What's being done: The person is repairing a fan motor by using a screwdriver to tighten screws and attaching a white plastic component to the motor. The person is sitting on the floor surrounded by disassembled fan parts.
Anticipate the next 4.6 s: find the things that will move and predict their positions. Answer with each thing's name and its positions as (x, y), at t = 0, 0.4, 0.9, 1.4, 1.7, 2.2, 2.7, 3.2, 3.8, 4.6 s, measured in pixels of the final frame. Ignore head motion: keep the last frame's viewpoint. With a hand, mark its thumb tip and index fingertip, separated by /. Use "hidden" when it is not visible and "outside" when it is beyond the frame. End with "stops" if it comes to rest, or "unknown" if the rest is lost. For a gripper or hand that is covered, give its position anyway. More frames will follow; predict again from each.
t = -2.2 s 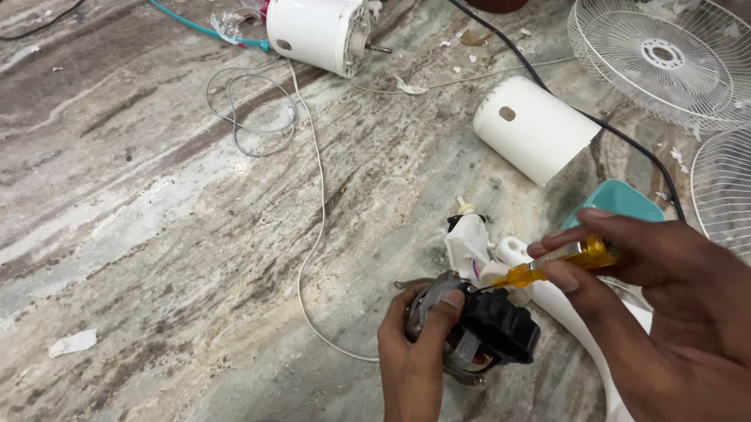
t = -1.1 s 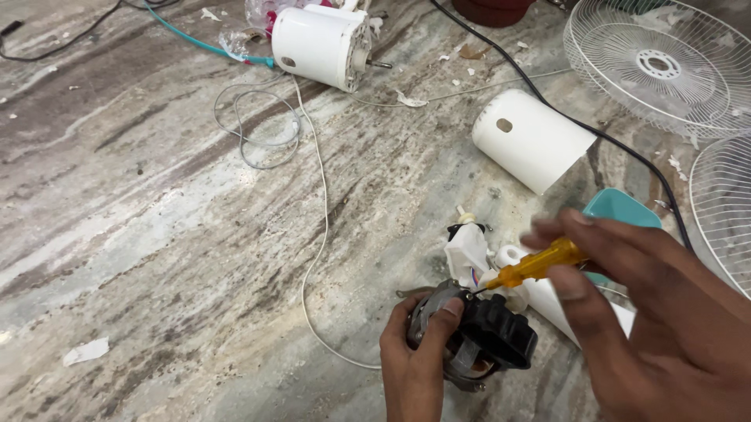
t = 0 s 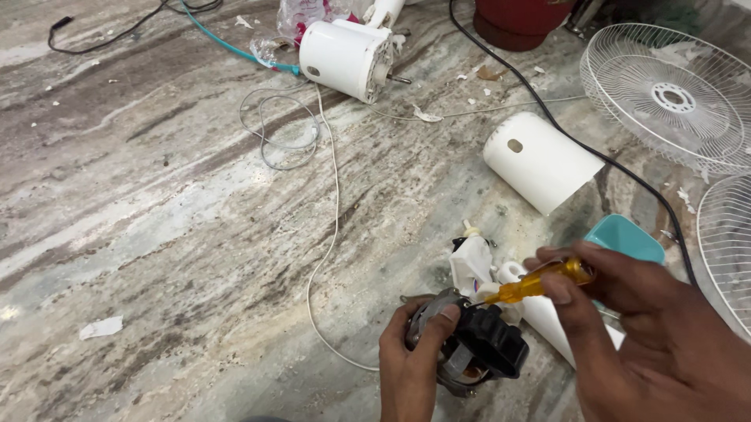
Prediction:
right hand: (559, 288)/(576, 257) (552, 291)/(565, 240) (549, 287)/(566, 241) (548, 291)/(566, 244) (561, 287)/(582, 227) (551, 292)/(561, 247) (547, 307)/(553, 249) (559, 315)/(556, 267) (538, 286)/(547, 237) (549, 295)/(553, 234)

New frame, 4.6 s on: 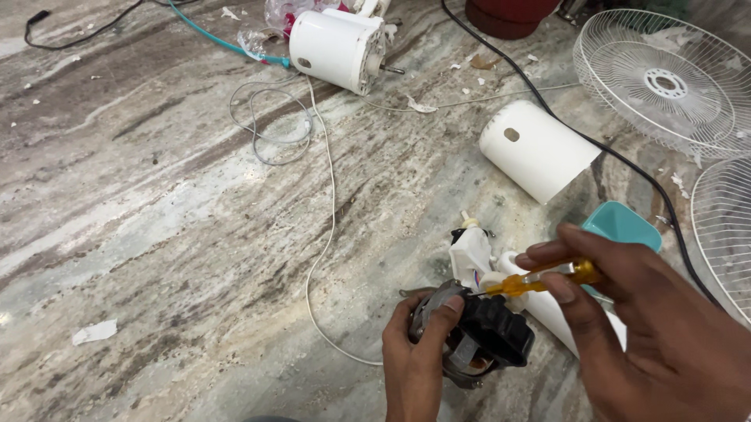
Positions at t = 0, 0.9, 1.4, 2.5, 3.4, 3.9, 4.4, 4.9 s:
yellow-handled screwdriver: (537, 280) (531, 274) (529, 268) (519, 264) (525, 281) (530, 282) (537, 289) hidden
right hand: (557, 286)/(561, 223) (577, 282)/(553, 244) (562, 274)/(547, 225) (540, 270)/(547, 218) (535, 294)/(520, 238) (541, 291)/(530, 246) (538, 300)/(520, 256) (553, 312)/(553, 289)

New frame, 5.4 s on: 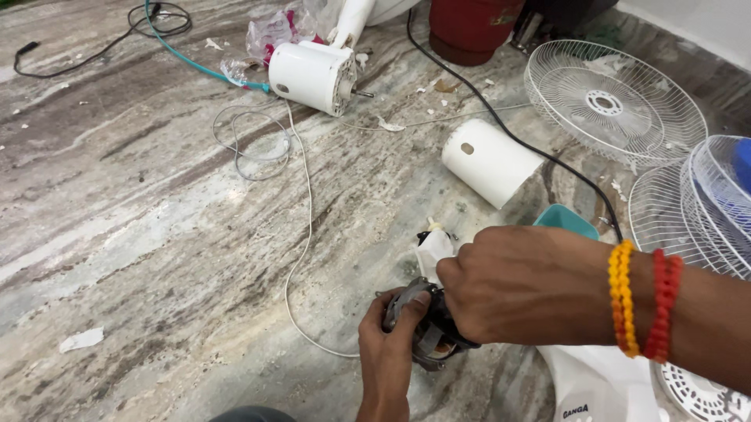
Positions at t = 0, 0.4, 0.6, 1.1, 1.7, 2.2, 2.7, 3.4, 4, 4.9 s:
yellow-handled screwdriver: hidden hidden hidden hidden (485, 238) (488, 337) (466, 353) stops
fan motor with black gearbox: (432, 326) (434, 327) (434, 326) (435, 326) (432, 329) (423, 331) (412, 329) (422, 324) stops
left hand: (419, 294)/(417, 290) (419, 297)/(417, 295) (418, 298)/(416, 295) (422, 298)/(420, 292) (399, 285)/(408, 289) (383, 286)/(397, 290) (372, 287)/(386, 291) (379, 279)/(386, 281) (382, 275)/(385, 282) (382, 273)/(390, 280)
right hand: (482, 292)/(499, 273) (490, 290)/(486, 290) (497, 287)/(500, 296) (467, 295)/(490, 298) (495, 247)/(499, 247) (477, 336)/(483, 324) (476, 273)/(477, 270) (456, 236)/(462, 234) (462, 232)/(461, 230) (432, 252)/(418, 254)

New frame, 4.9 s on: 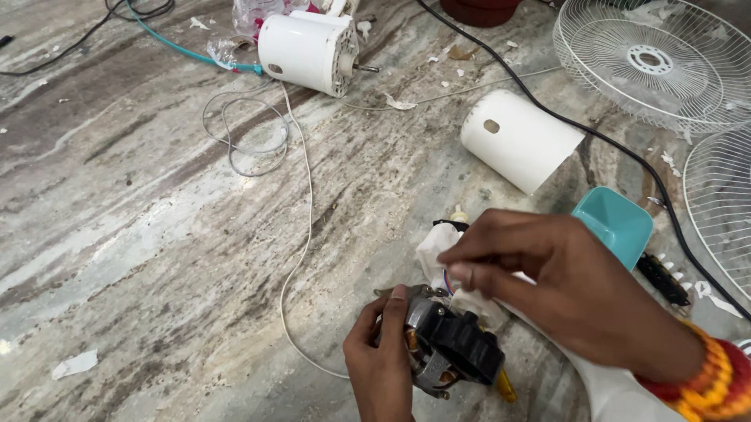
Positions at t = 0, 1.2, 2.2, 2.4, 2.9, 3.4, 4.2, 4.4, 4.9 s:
yellow-handled screwdriver: (505, 386) (505, 386) (505, 386) (505, 386) (505, 386) (505, 386) (527, 309) (570, 269) (519, 282)
fan motor with black gearbox: (449, 343) (453, 347) (449, 341) (447, 341) (449, 339) (443, 329) stops
left hand: (396, 288)/(406, 293) (405, 283)/(416, 301) (397, 286)/(416, 303) (392, 286)/(412, 302) (398, 282)/(418, 310) (386, 277)/(412, 298) (383, 270)/(405, 296) (385, 271)/(403, 297) (390, 273)/(410, 297)
right hand: (456, 276)/(438, 276) (447, 330)/(447, 321) (431, 321)/(437, 307) (428, 322)/(435, 309) (431, 318)/(442, 301) (472, 221)/(485, 235) (530, 325)/(529, 319) (589, 283)/(596, 267) (524, 278)/(540, 214)

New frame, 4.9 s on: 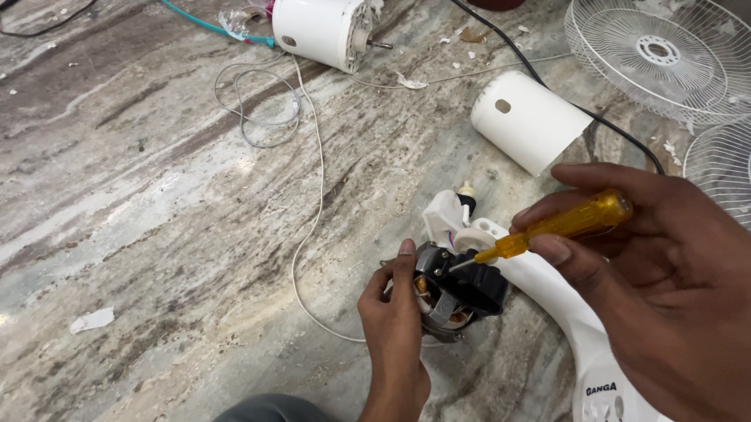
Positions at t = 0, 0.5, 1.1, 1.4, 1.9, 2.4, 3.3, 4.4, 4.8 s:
yellow-handled screwdriver: (549, 231) (516, 242) (512, 245) (498, 251) (488, 250) (485, 251) (498, 237) (510, 244) (510, 254)
right hand: (548, 234)/(566, 175) (521, 257)/(534, 199) (510, 256)/(529, 202) (493, 273)/(516, 199) (495, 254)/(514, 199) (499, 269)/(515, 218) (543, 232)/(542, 179) (522, 255)/(530, 196) (512, 257)/(543, 204)

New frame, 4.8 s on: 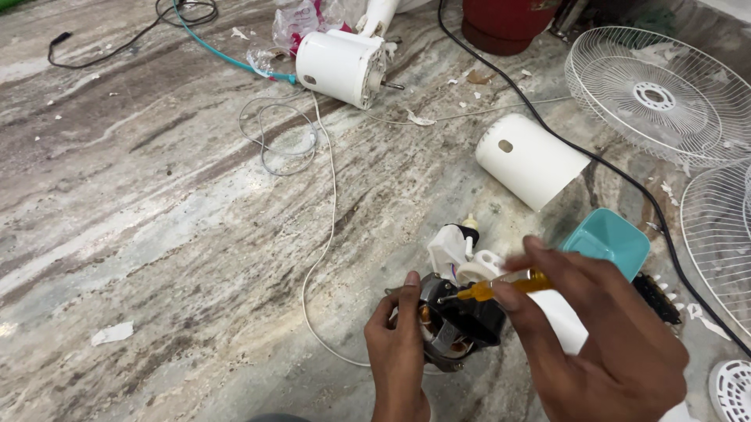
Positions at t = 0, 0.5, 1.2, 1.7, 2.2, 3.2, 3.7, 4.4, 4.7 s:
right hand: (502, 289)/(528, 243) (515, 277)/(519, 240) (531, 271)/(534, 231) (514, 268)/(534, 244) (529, 268)/(539, 240) (515, 275)/(531, 247) (534, 276)/(539, 238) (522, 279)/(534, 241) (529, 277)/(537, 243)

